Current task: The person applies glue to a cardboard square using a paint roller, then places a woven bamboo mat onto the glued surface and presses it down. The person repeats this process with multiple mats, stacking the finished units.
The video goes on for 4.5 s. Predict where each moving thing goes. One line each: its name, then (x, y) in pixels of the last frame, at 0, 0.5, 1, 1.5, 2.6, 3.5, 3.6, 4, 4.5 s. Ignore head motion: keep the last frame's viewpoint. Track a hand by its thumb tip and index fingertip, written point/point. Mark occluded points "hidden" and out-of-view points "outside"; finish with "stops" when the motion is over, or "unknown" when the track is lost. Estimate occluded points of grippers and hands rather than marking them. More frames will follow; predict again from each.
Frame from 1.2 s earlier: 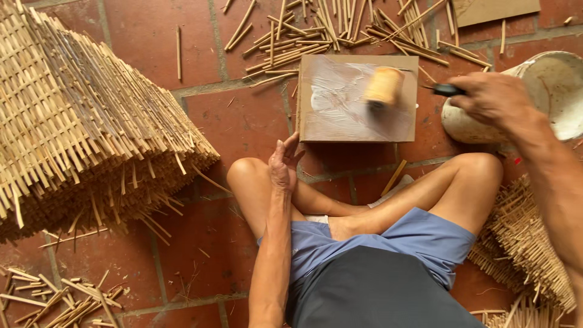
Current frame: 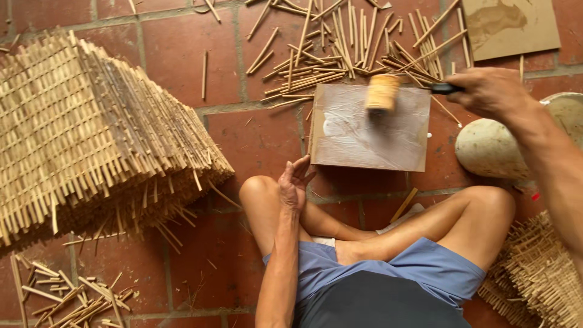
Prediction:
paint roller with yellow sleeve and black handle: (382, 95) (351, 116) (386, 117) (356, 139) (429, 166) (562, 195) stops
woven bamboo mat: (551, 269) (551, 269) (551, 269) (551, 269) (551, 269) (551, 269) (551, 269) (551, 269) (573, 309)
left hand: (287, 162)/(303, 157) (287, 162)/(303, 158) (286, 161)/(302, 158) (286, 161)/(301, 158) (279, 161)/(296, 157) (259, 175)/(271, 170) (263, 183)/(269, 177) (270, 193)/(274, 187) (271, 196)/(275, 191)
right hand: (448, 98)/(444, 84) (416, 111)/(409, 101) (452, 123)/(447, 113) (423, 139)/(418, 128) (503, 180)/(497, 162) (533, 269)/(554, 263) (574, 304)/outside outside outside

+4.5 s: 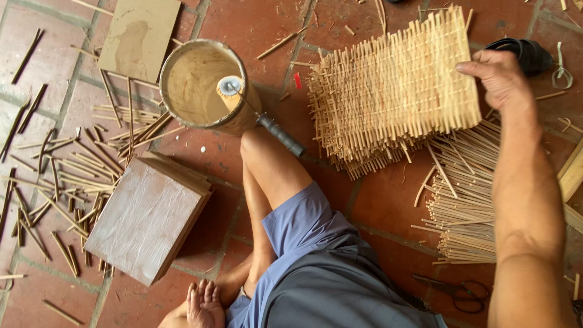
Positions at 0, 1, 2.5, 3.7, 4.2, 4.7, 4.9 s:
woven bamboo mat: (396, 82) (204, 186) (175, 207) (185, 208) (214, 205) (209, 197) (198, 197)
left hand: (188, 288)/(191, 279) (155, 278)/(156, 267) (139, 263)/(136, 261) (150, 262)/(146, 261) (177, 261)/(177, 260) (161, 287)/(155, 280) (151, 301)/(143, 296)
right hand: (459, 68)/(461, 65) (231, 155)/(227, 150) (195, 171)/(195, 165) (204, 171)/(206, 170) (237, 174)/(240, 170) (238, 162)/(234, 156) (221, 165)/(221, 163)

